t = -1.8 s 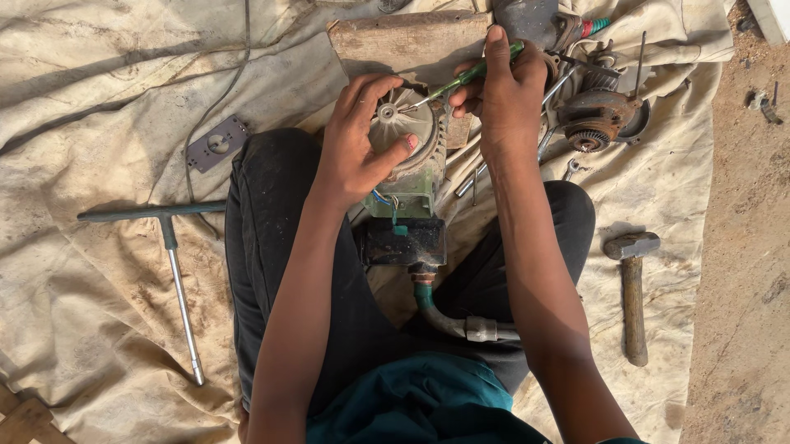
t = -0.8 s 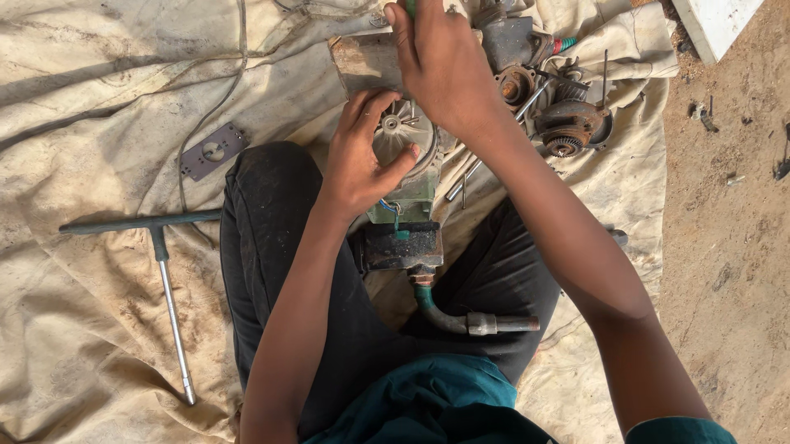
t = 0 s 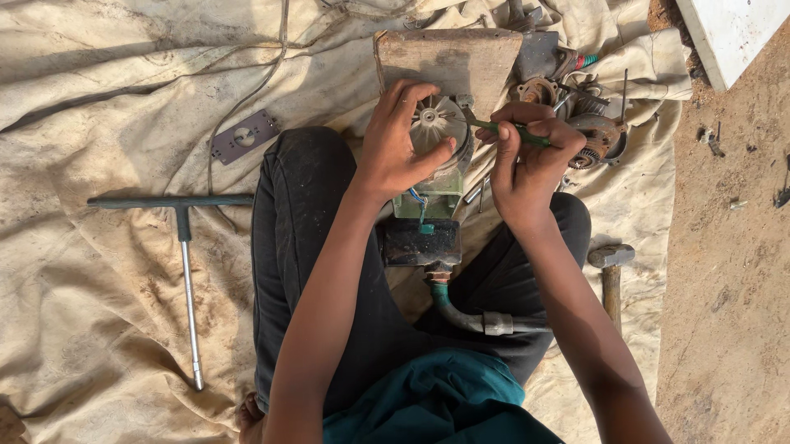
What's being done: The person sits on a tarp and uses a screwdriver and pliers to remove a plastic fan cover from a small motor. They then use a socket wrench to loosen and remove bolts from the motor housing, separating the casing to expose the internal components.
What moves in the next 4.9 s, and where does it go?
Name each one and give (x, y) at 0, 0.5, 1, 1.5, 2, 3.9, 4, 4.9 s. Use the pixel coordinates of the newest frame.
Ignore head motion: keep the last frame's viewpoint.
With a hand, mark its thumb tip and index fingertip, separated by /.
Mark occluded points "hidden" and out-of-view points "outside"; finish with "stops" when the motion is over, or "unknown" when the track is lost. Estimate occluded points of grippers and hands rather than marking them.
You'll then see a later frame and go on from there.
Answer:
green-handled screwdriver: (496, 128) (490, 142) (480, 154) (466, 164) (481, 139) hidden hidden (464, 141)
left hand: (451, 143)/(434, 90) (451, 146)/(432, 94) (450, 143)/(431, 97) (439, 154)/(428, 98) (436, 131)/(430, 99) (463, 149)/(402, 93) (465, 149)/(406, 92) (453, 143)/(421, 92)
right hand: (504, 125)/(534, 128) (486, 150)/(511, 153) (470, 172)/(478, 148) (462, 175)/(471, 161) (503, 149)/(500, 143) unknown

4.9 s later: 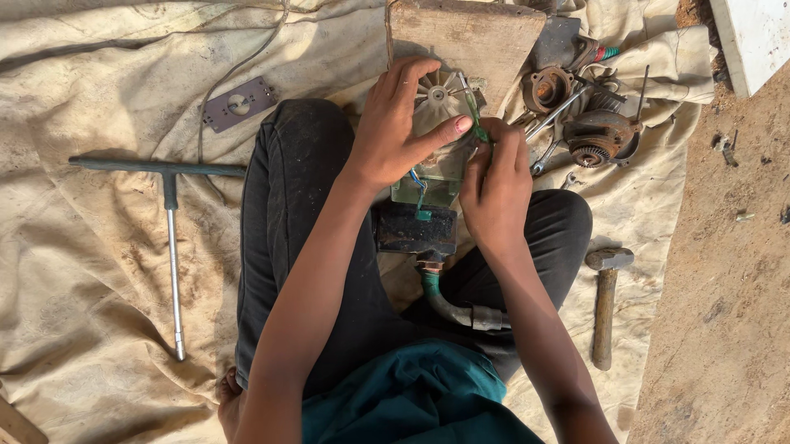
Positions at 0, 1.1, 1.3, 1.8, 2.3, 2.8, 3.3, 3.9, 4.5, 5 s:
green-handled screwdriver: (478, 125) (461, 123) (463, 129) (463, 122) (459, 121) (458, 138) (439, 132) (452, 121) (474, 133) (459, 136)
small pump motor with plastic fan and wooden base: (432, 144) (423, 149) (422, 146) (423, 148) (421, 146) (422, 145) (419, 141) (413, 148) stops
left hand: (466, 125)/(437, 67) (452, 130)/(429, 75) (450, 128)/(428, 72) (452, 130)/(429, 74) (450, 129)/(428, 73) (411, 81)/(426, 74) (412, 73)/(415, 79) (396, 79)/(403, 85) (402, 77)/(407, 86) (403, 76)/(405, 87)
right hand: (481, 148)/(488, 126) (470, 121)/(479, 135) (459, 136)/(473, 120) (467, 121)/(479, 119) (462, 131)/(470, 122) (427, 174)/(445, 141) (407, 159)/(417, 146) (448, 155)/(449, 143) (458, 135)/(476, 140) (450, 148)/(472, 145)

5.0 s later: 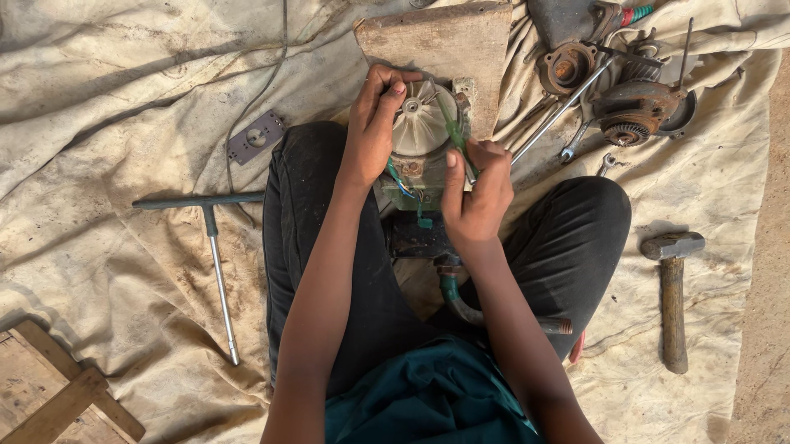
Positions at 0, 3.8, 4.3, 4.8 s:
green-handled screwdriver: (456, 136) (515, 184) (502, 140) (502, 140)
yellow-handled long-nose pliers: hidden hidden outside (467, 198)
right hand: (449, 149)/(471, 143) (510, 173)/(515, 196) (535, 139)/(426, 164) (465, 225)/(423, 201)

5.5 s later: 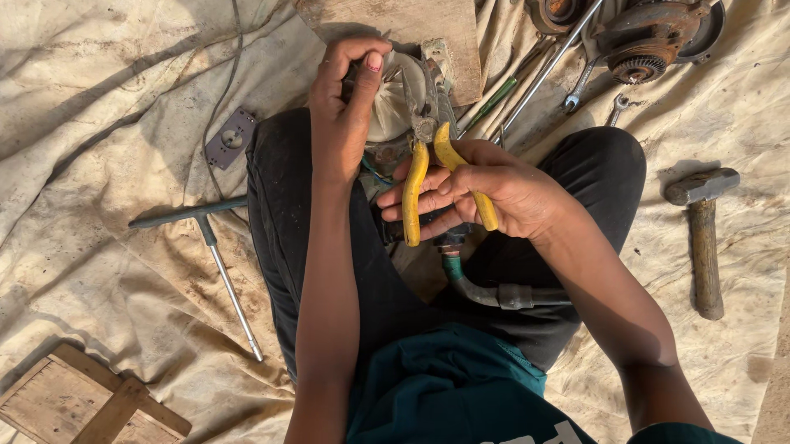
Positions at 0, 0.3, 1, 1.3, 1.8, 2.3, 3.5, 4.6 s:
yellow-handled long-nose pliers: (430, 142) (429, 138) (425, 138) (414, 139) (463, 126) (487, 135) (501, 100) (463, 131)
left hand: (380, 59)/(385, 53) (379, 57)/(388, 54) (372, 54)/(388, 54) (342, 47)/(378, 54) (364, 47)/(397, 49) (343, 41)/(369, 50) (418, 79)/(412, 57) (416, 79)/(414, 74)
right hand: (443, 174)/(402, 170) (441, 167)/(398, 167) (439, 130)/(396, 155) (421, 133)/(412, 161) (463, 117)/(467, 151) (505, 204)/(479, 146) (535, 143)/(507, 107) (499, 166)/(465, 135)

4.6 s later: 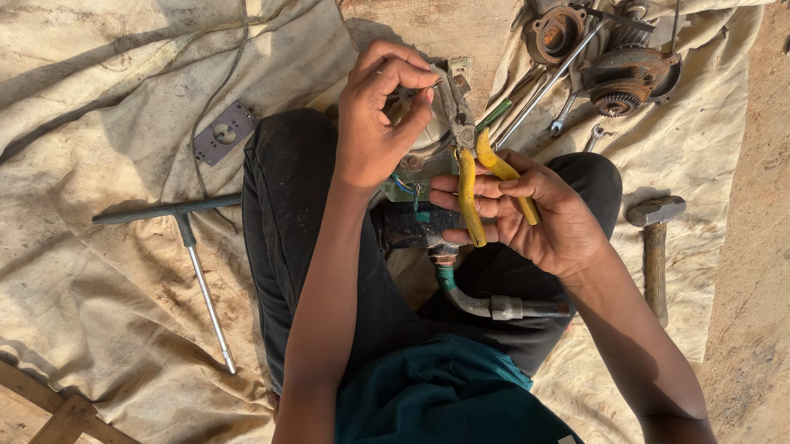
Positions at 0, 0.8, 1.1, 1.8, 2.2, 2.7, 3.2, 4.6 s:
yellow-handled long-nose pliers: (470, 147) (463, 155) (460, 151) (444, 152) (448, 154) (452, 147) (483, 131) (526, 119)
left hand: (430, 93)/(432, 88) (416, 99)/(409, 98) (472, 208)/(449, 178) (460, 196)/(466, 168) (459, 179)/(486, 186) (506, 173)/(493, 182) (559, 141)/(535, 154) (615, 132)/(586, 146)
right hand: (507, 183)/(469, 151) (497, 159)/(460, 165) (493, 155)/(461, 174) (505, 176)/(492, 179) (648, 214)/(644, 206) (532, 311)/(550, 300) (554, 324)/(586, 309) (757, 17)/outside

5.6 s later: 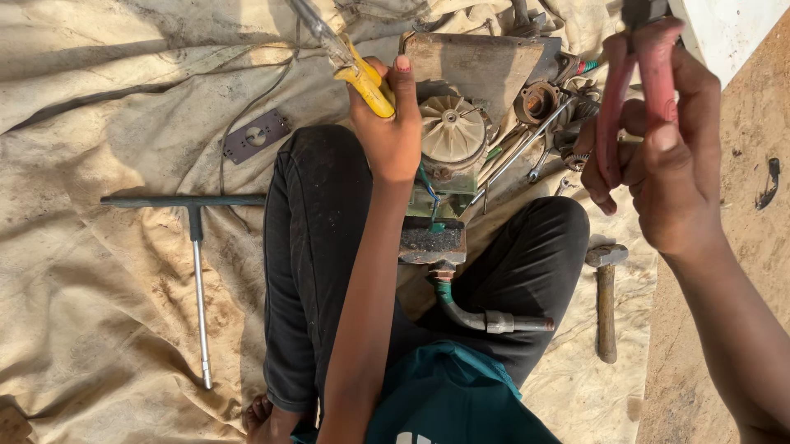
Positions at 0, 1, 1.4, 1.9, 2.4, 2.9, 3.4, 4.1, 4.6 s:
yellow-handled long-nose pliers: (349, 64) (385, 80) (382, 78) (384, 79) (458, 142) (562, 192) (493, 183) (501, 178) (499, 171)
red-handled cutting pliers: (642, 68) (501, 144) (521, 130) (524, 170) (579, 283) (575, 295) stops
small pump motor with plastic fan and wooden base: (447, 163) (445, 167) (442, 168) (442, 169) (435, 166) (435, 166) (434, 174) (437, 177) (440, 178)
left hand: (413, 73)/(399, 84) (429, 106)/(421, 92) (426, 107)/(417, 90) (425, 106)/(421, 91) (490, 167)/(487, 160) (555, 206)/(568, 193) (428, 114)/(438, 110) (432, 118)/(447, 112) (435, 117)/(447, 107)
right hand: (660, 149)/(649, 76) (519, 167)/(513, 125) (545, 169)/(537, 122) (557, 196)/(536, 191) (569, 293)/(577, 293) (550, 226)/(529, 198) (535, 189)/(487, 197) (542, 180)/(500, 193) (525, 182)/(514, 210)

